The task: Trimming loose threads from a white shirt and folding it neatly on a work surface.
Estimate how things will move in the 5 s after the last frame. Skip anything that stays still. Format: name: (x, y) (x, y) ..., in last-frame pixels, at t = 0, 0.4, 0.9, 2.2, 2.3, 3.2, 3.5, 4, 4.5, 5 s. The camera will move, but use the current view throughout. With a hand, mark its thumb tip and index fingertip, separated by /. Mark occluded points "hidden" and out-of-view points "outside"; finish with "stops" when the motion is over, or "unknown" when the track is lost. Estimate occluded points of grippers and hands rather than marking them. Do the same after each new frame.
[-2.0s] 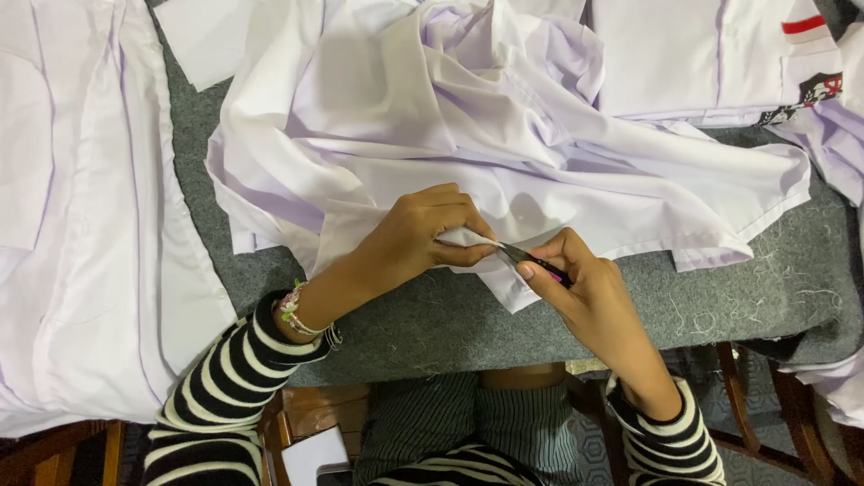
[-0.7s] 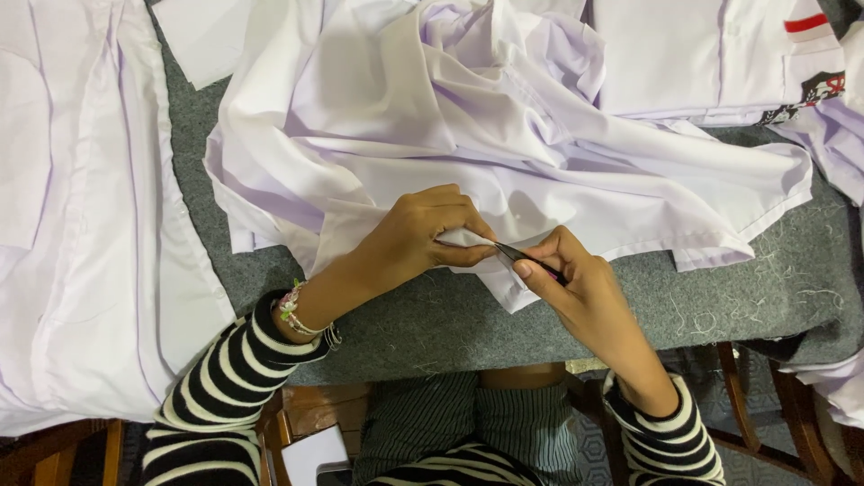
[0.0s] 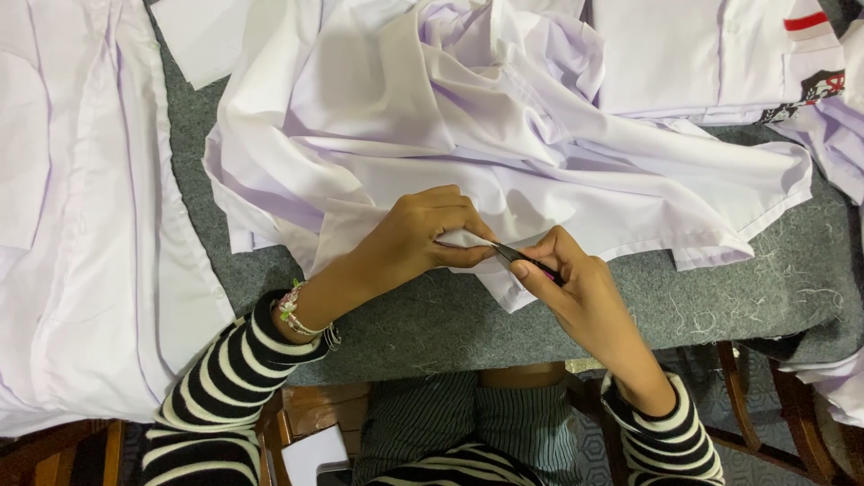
white short-sleeved shirt: (473, 142) (473, 142) (473, 145) (471, 182) (467, 192) (454, 205) (450, 208) (526, 186) (548, 207) (554, 222)
black and pink thread snips: (531, 263) (531, 262) (546, 255) (527, 319) (551, 331) (537, 354) (574, 359) (830, 303) outside (538, 334)
left hand: (494, 251)/(486, 241) (495, 252)/(489, 242) (497, 251)/(494, 242) (413, 374)/(380, 392) (387, 407)/(378, 401) (272, 272)/(237, 249) (234, 311)/(191, 266) (301, 395)/(330, 373) (302, 178)/(320, 150) (374, 228)/(412, 228)
right hand: (520, 267)/(524, 267) (520, 262)/(524, 264) (534, 256)/(535, 247) (522, 317)/(505, 298) (535, 333)/(520, 316) (509, 377)/(496, 326) (556, 366)/(546, 351) (804, 288)/(803, 280) (852, 315)/outside (479, 332)/(486, 309)

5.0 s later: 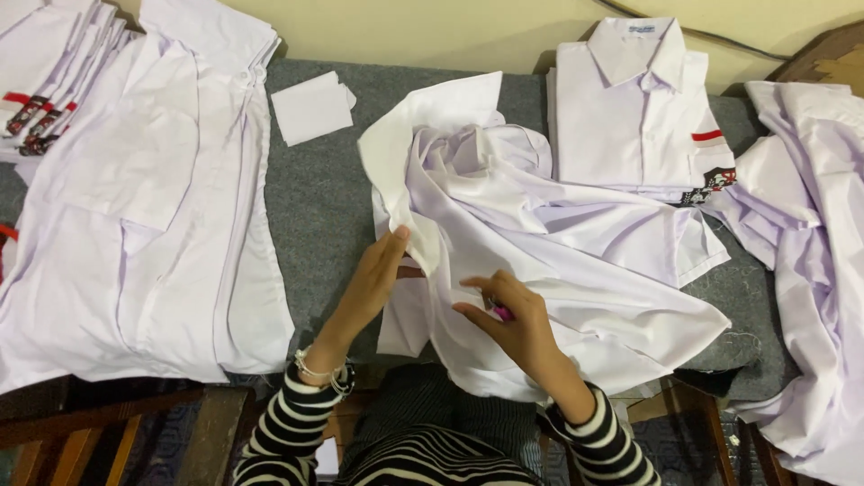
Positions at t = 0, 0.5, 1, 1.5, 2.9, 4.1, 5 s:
black and pink thread snips: (498, 309) (494, 308) (511, 314) (528, 319) (545, 318) (544, 299) (557, 335)
left hand: (395, 232)/(421, 242) (407, 259)/(432, 244) (411, 273)/(440, 266) (421, 282)/(457, 273) (442, 293)/(464, 300) (448, 322)/(453, 292) (460, 289)/(448, 266)
right hand: (459, 306)/(464, 288) (466, 293)/(464, 293) (470, 318)/(470, 309) (482, 340)/(489, 334) (487, 324)/(496, 322) (514, 312)/(518, 316) (509, 343)/(539, 338)

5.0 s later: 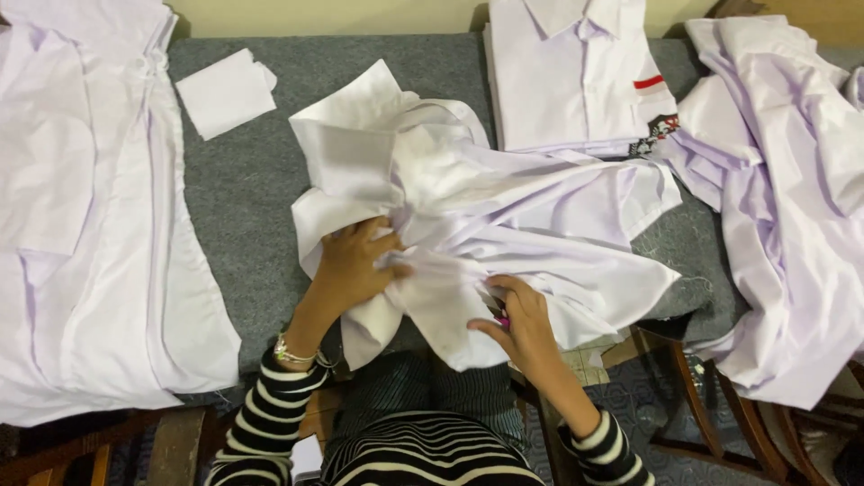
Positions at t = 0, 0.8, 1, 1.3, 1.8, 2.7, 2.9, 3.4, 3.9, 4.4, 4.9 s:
white short-sleeved shirt: (466, 216) (416, 225) (411, 225) (411, 225) (394, 230) (387, 240) (395, 235) (378, 244) (378, 246) (371, 259) (390, 259)
black and pink thread snips: (501, 316) (618, 254) (640, 242) (636, 248) (627, 261) stops
left hand: (412, 273)/(398, 249) (288, 269)/(295, 242) (290, 296)/(286, 307) (293, 287)/(236, 273) (267, 270)/(235, 257) (212, 310)/(235, 339) (248, 315)/(247, 291) (187, 342)/(194, 330) (189, 346)/(185, 348) (192, 340)/(204, 340) (228, 377)/(242, 384)
right hand: (468, 321)/(497, 312) (641, 215)/(642, 231) (623, 238)/(636, 247) (603, 259)/(614, 230) (520, 334)/(508, 318) (567, 232)/(560, 167) (607, 172)/(595, 177) (604, 201)/(619, 208) (598, 309)/(595, 316) (578, 326)/(587, 321) (607, 327)/(623, 306)

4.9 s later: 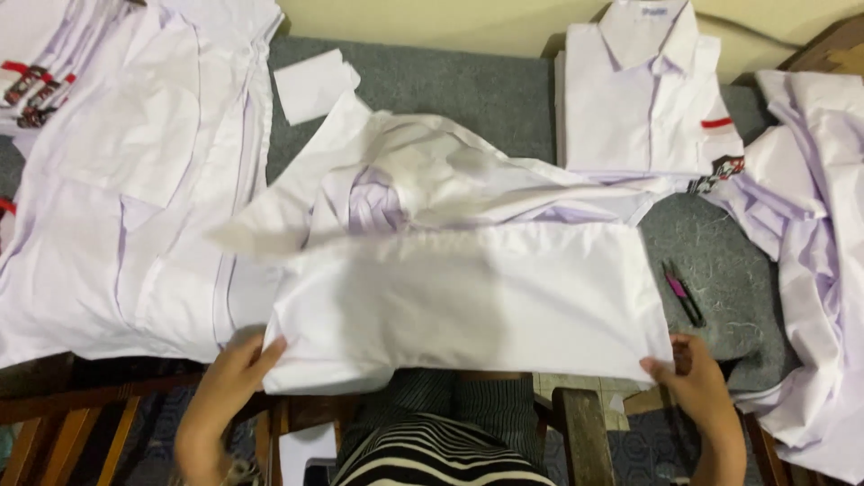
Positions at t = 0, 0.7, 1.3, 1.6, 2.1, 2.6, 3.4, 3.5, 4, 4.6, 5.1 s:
white short-sleeved shirt: (445, 257) (465, 258) (461, 255) (459, 220) (457, 238) (460, 225) (481, 182) (485, 178) (484, 181) (489, 186) (480, 198)
left hand: (284, 341)/(291, 351) (345, 211)/(296, 177) (343, 203)/(339, 183) (304, 141)/(293, 104) (287, 136)/(313, 161) (332, 173)/(311, 138) (334, 191)/(290, 179) (333, 228)/(297, 220) (303, 259)/(304, 267) (285, 254)/(264, 293) (295, 282)/(289, 281)
right hand: (648, 360)/(667, 341) (606, 253)/(637, 256) (587, 249)/(599, 199) (686, 191)/(723, 107) (606, 199)/(634, 193) (634, 191)/(628, 187) (664, 201)/(676, 211) (668, 214)/(679, 224) (678, 257)/(690, 257) (699, 291)/(703, 290) (690, 300)/(706, 296)

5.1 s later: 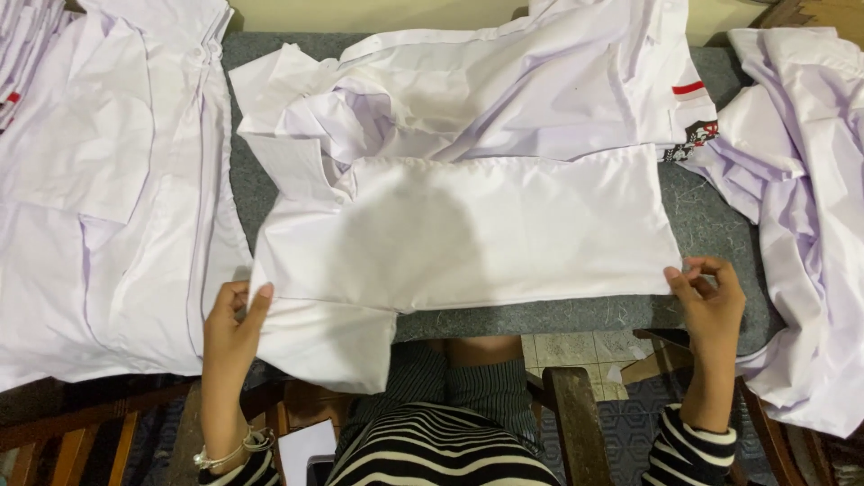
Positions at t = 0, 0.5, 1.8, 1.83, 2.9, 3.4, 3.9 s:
left hand: (269, 289)/(264, 289) (320, 275)/(325, 252) (266, 273)/(260, 304) (266, 272)/(260, 303) (233, 158)/(241, 166) (310, 79)/(264, 63) (211, 8)/(167, 28)
right hand: (671, 271)/(687, 265) (450, 324)/(441, 319) (659, 287)/(669, 296) (657, 286)/(668, 296) (653, 196)/(656, 197) (630, 28)/(655, 25) outside

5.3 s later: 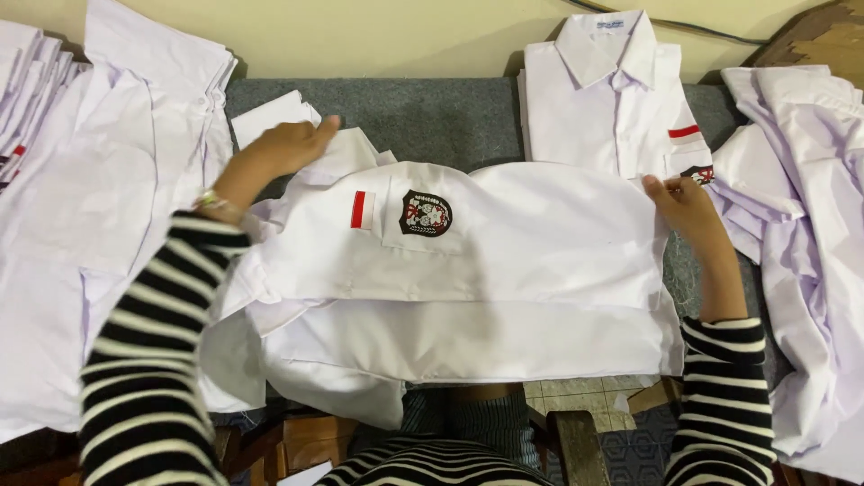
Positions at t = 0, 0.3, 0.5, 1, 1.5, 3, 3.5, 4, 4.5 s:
white short-sleeved shirt: (459, 277) (460, 276) (464, 258) (469, 259) (470, 258) (455, 257) stops
left hand: (338, 116)/(315, 149) (364, 132)/(332, 140) (323, 98)/(302, 67) (347, 87)/(332, 103) (334, 73)/(338, 84) (326, 50)/(328, 61) (312, 58)/(319, 64) (362, 99)/(364, 82) (358, 98)/(362, 76)
right hand: (646, 177)/(674, 206) (652, 184)/(645, 192) (709, 151)/(702, 162) (620, 119)/(625, 107) (394, 102)/(413, 98) (404, 75)/(414, 67) (404, 82)/(407, 77) (360, 118)/(369, 102) (399, 88)/(394, 84)

